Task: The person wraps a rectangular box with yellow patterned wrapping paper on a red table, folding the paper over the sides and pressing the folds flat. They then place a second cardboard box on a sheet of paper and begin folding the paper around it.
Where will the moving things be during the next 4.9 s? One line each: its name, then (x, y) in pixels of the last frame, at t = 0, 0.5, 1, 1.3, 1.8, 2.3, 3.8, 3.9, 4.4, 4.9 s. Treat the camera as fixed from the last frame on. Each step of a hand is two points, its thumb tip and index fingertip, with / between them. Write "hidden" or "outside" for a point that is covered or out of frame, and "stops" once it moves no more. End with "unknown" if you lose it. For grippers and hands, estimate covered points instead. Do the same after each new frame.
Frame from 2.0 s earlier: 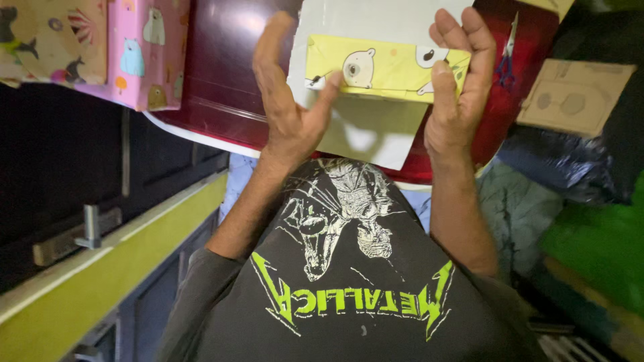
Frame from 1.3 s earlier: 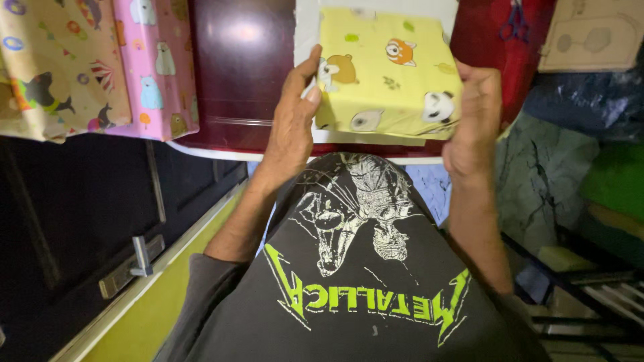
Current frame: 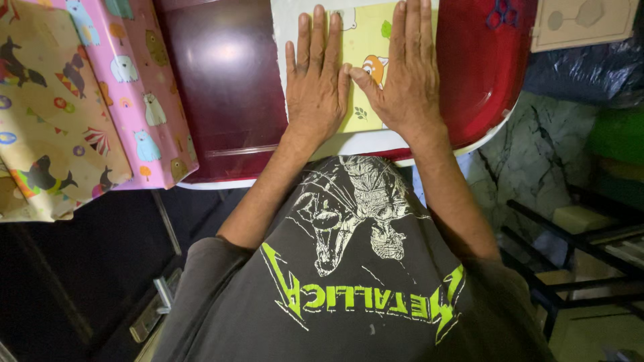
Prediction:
yellow animal-print wrapped box: (370, 66) (372, 63) (368, 64) (365, 64) (386, 44) (384, 65) (377, 81) (377, 82) (376, 82) (370, 85)
left hand: (344, 65)/(333, 18) (344, 63)/(332, 15) (343, 61)/(331, 14) (332, 59)/(280, 23) (349, 88)/(290, 32) (336, 98)/(301, 45) (355, 76)/(338, 56) (356, 78)/(338, 58) (355, 76)/(338, 59) (347, 65)/(329, 42)
right hand: (352, 70)/(406, 6) (359, 73)/(422, 9) (379, 120)/(415, 71) (392, 99)/(435, 57) (405, 93)/(444, 65) (444, 89)/(471, 28) (382, 83)/(388, 48) (385, 84)/(387, 52) (384, 84)/(382, 47) (380, 86)/(373, 63)

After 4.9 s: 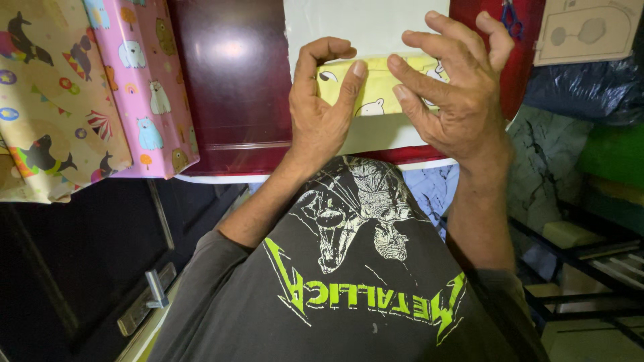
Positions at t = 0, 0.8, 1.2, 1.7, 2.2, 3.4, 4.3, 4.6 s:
yellow animal-print wrapped box: (382, 87) (384, 91) (386, 101) (378, 83) (371, 76) (375, 79) stops
left hand: (361, 67)/(345, 45) (354, 84)/(348, 56) (324, 92)/(299, 60) (322, 132)/(309, 53) (354, 110)/(308, 49) (371, 73)/(365, 16) (370, 80)/(366, 19) (367, 67)/(319, 4)
right hand: (392, 88)/(388, 66) (396, 93)/(383, 66) (456, 95)/(482, 33) (420, 126)/(441, 61) (372, 111)/(425, 56) (393, 69)/(402, 21) (391, 69)/(397, 15) (399, 66)/(441, 4)

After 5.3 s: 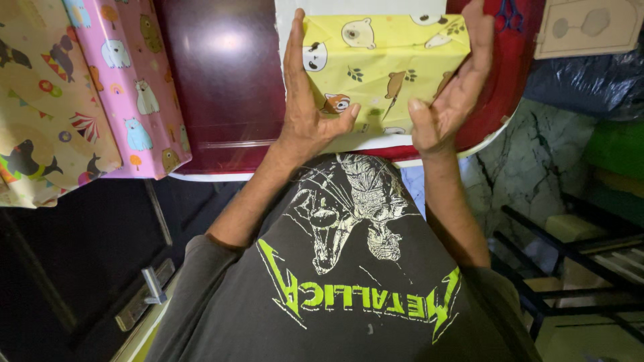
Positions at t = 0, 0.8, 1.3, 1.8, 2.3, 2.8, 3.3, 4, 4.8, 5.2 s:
yellow animal-print wrapped box: (382, 68) (377, 68) (363, 68) (263, 72) (216, 51) (215, 51) (181, 80) stops
brown cardboard box: (588, 24) (588, 24) (588, 24) (588, 24) (588, 24) (588, 24) (588, 24) (588, 24) (497, 38) (456, 48)
left hand: (360, 104)/(297, 28) (354, 77)/(295, 23) (283, 90)/(278, 44) (199, 117)/(208, 92) (178, 111)/(156, 89) (197, 108)/(183, 103) (260, 114)/(223, 118) (340, 133)/(325, 93) (331, 136)/(316, 98) (332, 136)/(320, 98)
right hand: (410, 97)/(482, 25) (409, 77)/(448, 17) (387, 106)/(428, 47) (298, 118)/(288, 88) (284, 62)/(247, 65) (272, 71)/(243, 68) (296, 76)/(271, 49) (565, 12)/outside (539, 29)/outside (526, 10)/(542, 2)

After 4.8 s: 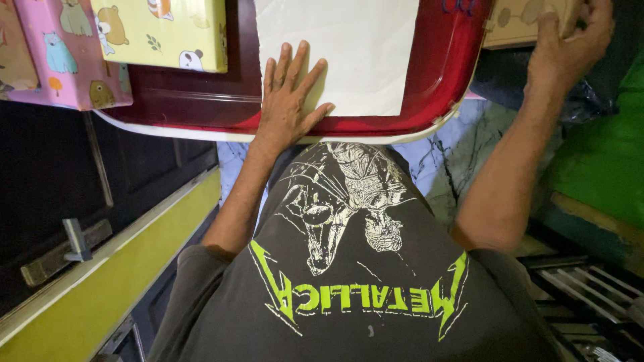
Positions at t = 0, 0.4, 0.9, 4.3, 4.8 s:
brown cardboard box: (525, 16) (495, 15) (359, 11) (371, 4) (371, 4)
circus-print wrapping paper sheet with white back: (337, 42) (337, 42) (337, 42) (359, 29) (358, 25)
left hand: (333, 108)/(324, 62) (335, 108)/(329, 62) (334, 107)/(329, 61) (343, 18)/outside (345, 32)/(345, 13)
right hand: (551, 20)/outside outside outside unknown

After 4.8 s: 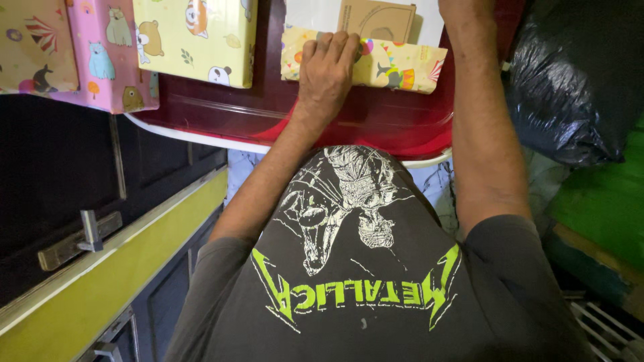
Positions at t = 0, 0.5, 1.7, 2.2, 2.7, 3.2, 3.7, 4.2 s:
left hand: (354, 53)/(355, 35) (384, 102)/(352, 47) (381, 93)/(359, 40) (374, 93)/(361, 45) (375, 94)/(360, 46) (376, 93)/(360, 46) (369, 104)/(362, 47) (353, 93)/(337, 43)

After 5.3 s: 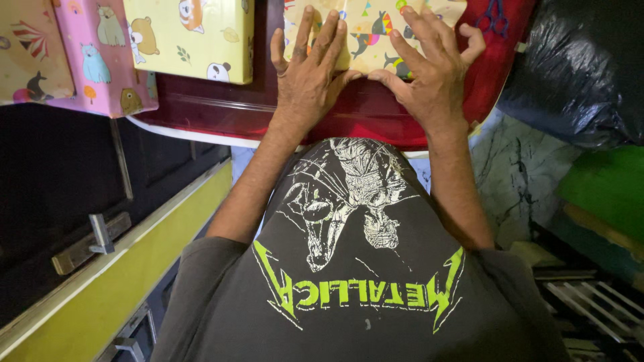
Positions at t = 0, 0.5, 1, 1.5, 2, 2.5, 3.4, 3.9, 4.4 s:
left hand: (354, 74)/(337, 25) (360, 73)/(337, 23) (355, 67)/(360, 49) (365, 67)/(366, 60) (367, 70)/(371, 24) (366, 64)/outside (368, 52)/outside (361, 48)/outside (350, 43)/(340, 1)
right hand: (375, 80)/(393, 41) (376, 80)/(395, 42) (379, 81)/(394, 41) (434, 2)/outside (396, 16)/outside (387, 21)/outside (401, 50)/(404, 1) (396, 44)/(403, 0) (398, 34)/(403, 4)

